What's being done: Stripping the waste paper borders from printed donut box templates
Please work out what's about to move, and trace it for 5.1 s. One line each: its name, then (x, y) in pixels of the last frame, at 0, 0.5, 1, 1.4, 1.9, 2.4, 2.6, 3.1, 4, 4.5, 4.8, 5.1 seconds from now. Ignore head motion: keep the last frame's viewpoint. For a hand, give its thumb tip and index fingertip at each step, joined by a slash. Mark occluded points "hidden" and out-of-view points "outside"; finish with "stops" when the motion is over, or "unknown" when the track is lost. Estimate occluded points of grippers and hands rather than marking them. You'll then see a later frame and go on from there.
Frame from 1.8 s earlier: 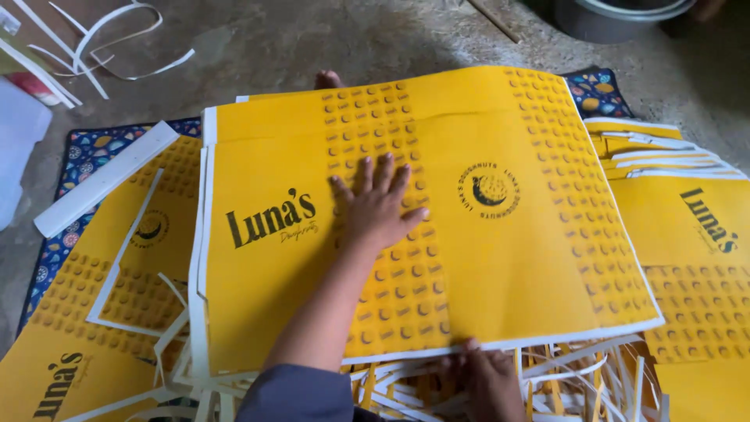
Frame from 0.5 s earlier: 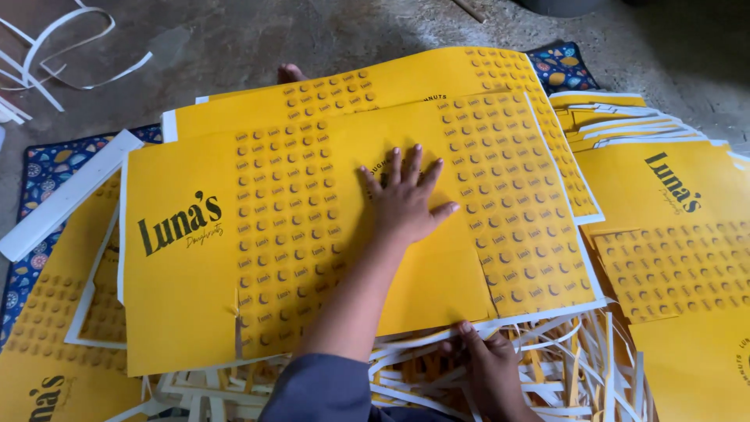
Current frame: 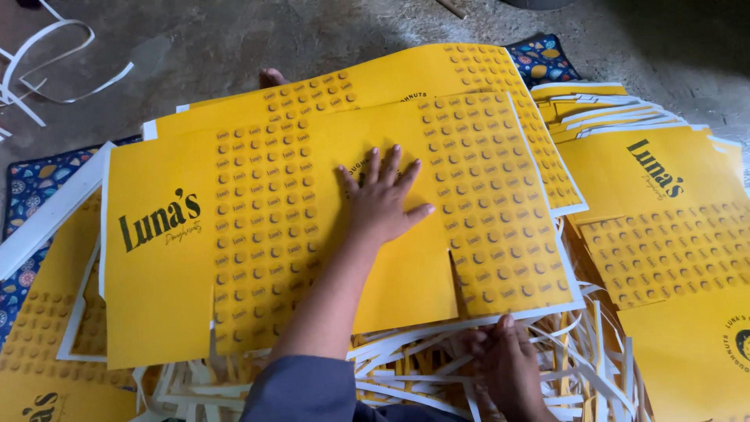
yellow donut box template: (328, 229) (317, 225) (320, 213) (318, 215) (316, 216) (320, 211) (318, 214) (318, 210) (339, 202) stops
white paper border strip: (504, 318) (510, 324) (515, 350) (530, 349) (513, 354) (519, 358) (506, 355) hidden hidden hidden hidden hidden
thin paper border strip: hidden hidden hidden hidden hidden hidden hidden (529, 238) (536, 267) stops
left hand: (432, 204)/(417, 158) (425, 210)/(413, 162) (419, 218)/(413, 169) (419, 218)/(414, 169) (407, 234)/(412, 185) (406, 236)/(412, 187) (404, 241)/(412, 192) (401, 251)/(409, 205) stops
right hand: (509, 314)/(497, 330) (510, 328)/(502, 336) (513, 341)/(506, 354) (529, 348)/(514, 354) (505, 349)/(504, 371) (512, 360)/(500, 387) (517, 358)/(509, 378) (513, 275)/(511, 288) (503, 317)/(517, 338) (521, 311)/(515, 329) (497, 317)/(484, 315) (496, 320)/(498, 339)

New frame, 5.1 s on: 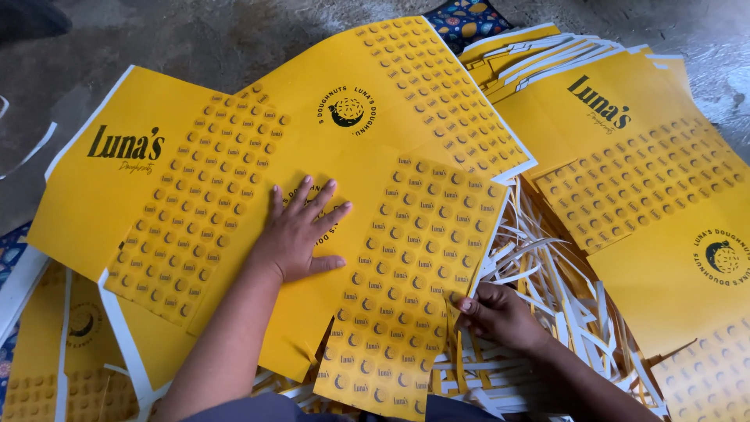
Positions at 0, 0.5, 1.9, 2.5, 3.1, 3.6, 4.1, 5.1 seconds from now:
yellow donut box template: (270, 223) (273, 230) (275, 231) (255, 255) (256, 278) (259, 286) (276, 284) (700, 237)
thin paper border strip: (490, 240) (493, 249) (475, 203) (475, 203) (475, 203) hidden hidden hidden
left hand: (345, 261)/(349, 204) (345, 261)/(349, 204) (346, 253)/(346, 197) (320, 392)/(299, 316) (279, 381)/(294, 339) (281, 386)/(292, 353) (297, 385)/(314, 351) (605, 301)/(640, 285)
right hand: (460, 300)/(467, 317) (471, 306)/(476, 317) (608, 233)/(622, 213) (468, 401)/(458, 377) (455, 388)/(456, 347) (499, 356)/(462, 346) (479, 333)/(471, 313) outside

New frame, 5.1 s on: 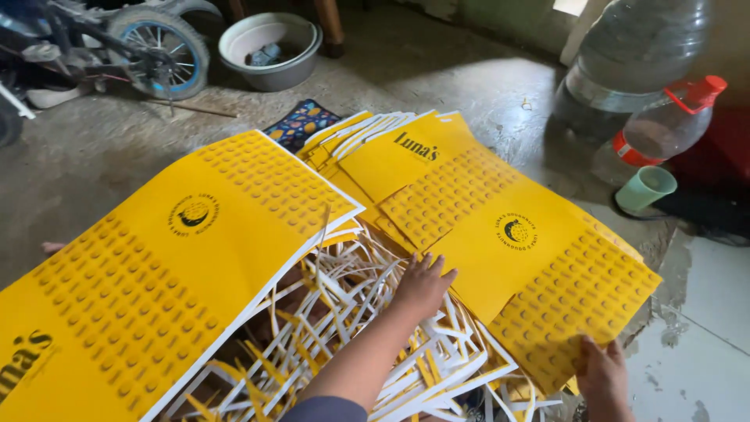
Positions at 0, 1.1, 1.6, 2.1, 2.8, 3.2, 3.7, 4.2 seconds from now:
yellow donut box template: (486, 223) (475, 214) (401, 213) (401, 213) (401, 213) (401, 213) hidden hidden
yellow donut box template: (152, 258) (152, 258) (148, 288) (140, 296) (56, 322) (187, 274) (161, 292) (159, 300)
left hand: (438, 291)/(456, 270) (378, 305)/(374, 271) outside/(99, 414) outside outside outside outside outside
right hand: (586, 333)/(592, 333) (480, 282)/(491, 262) (412, 249)/(409, 226) (233, 334)/(206, 325) (168, 292)/(157, 303) (285, 289)/(253, 290) (120, 352)/(77, 338) (142, 380)/(120, 359)

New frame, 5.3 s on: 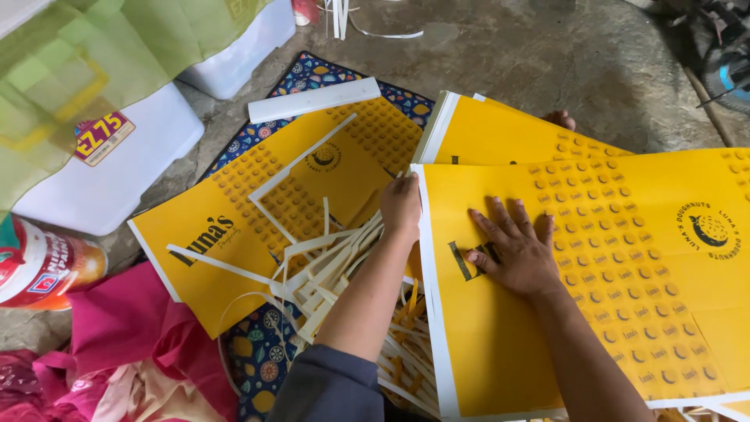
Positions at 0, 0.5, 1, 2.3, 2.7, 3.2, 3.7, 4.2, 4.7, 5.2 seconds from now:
yellow donut box template: (621, 275) (626, 277) (636, 282) (647, 290) (644, 292) (636, 285) (634, 269) (648, 278) (649, 282) (652, 287)
long white paper border strip: (434, 299) (430, 292) (435, 296) (435, 304) (433, 321) (432, 320) (435, 308) (435, 322) (432, 347) (435, 342)
left hand: (412, 179)/(418, 186) (399, 176)/(408, 181) (430, 234)/(420, 216) (434, 299)/(407, 266) (428, 327)/(408, 287) (431, 321)/(402, 280) (435, 308)/(413, 274) (449, 350)/(394, 298) (442, 378)/(407, 323) (435, 363)/(401, 309)
right hand: (465, 253)/(473, 210) (466, 250)/(474, 209) (469, 245)/(479, 206) (473, 246)/(482, 208) (472, 247)/(482, 210) (492, 261)/(496, 234) (470, 265)/(482, 233) (474, 260)/(489, 229) stops

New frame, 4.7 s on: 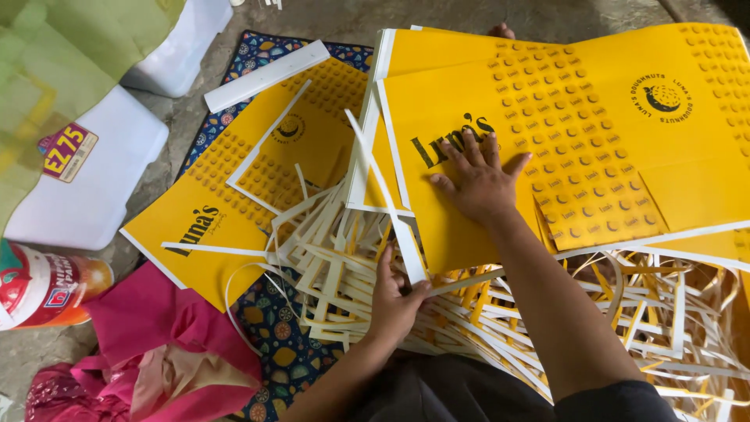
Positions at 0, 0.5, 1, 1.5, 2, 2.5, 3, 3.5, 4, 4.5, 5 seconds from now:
yellow donut box template: (586, 147) (589, 150) (587, 147) (584, 148) (583, 148) (581, 147) (580, 145) (584, 145) (591, 149) (603, 139) (613, 133)
long white paper border strip: (412, 260) (413, 255) (410, 247) (409, 248) (410, 249) (410, 247) (408, 249) (412, 245) (417, 260) (497, 266) (531, 289)
left hand: (426, 284)/(388, 247) (417, 272)/(378, 234) (423, 271)/(422, 271) (422, 270)/(422, 271) (417, 278)/(419, 279) (420, 269)/(421, 270) (419, 275)/(420, 277) (424, 271)/(424, 276) (410, 266)/(395, 256) (549, 154)/(530, 123) (546, 155)/(533, 122)
right hand: (432, 172)/(444, 143) (433, 174)/(444, 145) (432, 174)/(444, 144) (430, 172)/(443, 144) (428, 173)/(442, 144) (428, 173)/(442, 143) (429, 172)/(442, 142) (429, 173)/(442, 143) (552, 200)/(532, 189) (563, 253)/(547, 268) (556, 272)/(540, 286)

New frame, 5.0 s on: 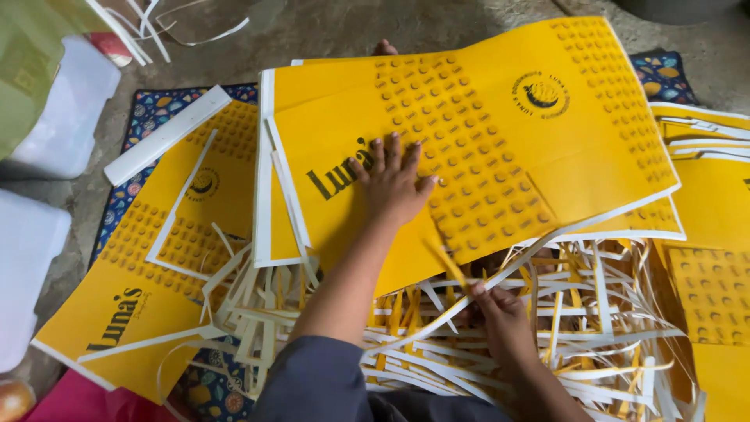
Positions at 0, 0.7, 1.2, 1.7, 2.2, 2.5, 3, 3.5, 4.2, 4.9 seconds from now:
yellow donut box template: (480, 147) (462, 185) (469, 184) (413, 211) (411, 207) (413, 208) (385, 212) (387, 207) (388, 203) (393, 202)
long white paper border strip: (451, 311) (465, 267) (462, 324) (385, 318) (461, 325) (473, 358) (407, 354) stops
left hand: (434, 174)/(418, 141) (462, 175)/(455, 139) (468, 176)/(461, 139) (380, 208)/(392, 159) (522, 218)/(519, 170) (522, 218)/(519, 169) (450, 237)/(474, 174) (464, 225)/(431, 161) stops
right hand: (475, 285)/(466, 301) (501, 294)/(474, 300) (495, 323)/(491, 329) (537, 362)/(510, 347) (508, 336)/(482, 349) (497, 360)/(481, 380) (594, 385)/(568, 381) (542, 349)/(532, 349) (526, 351)/(524, 367) (530, 358)/(526, 373)

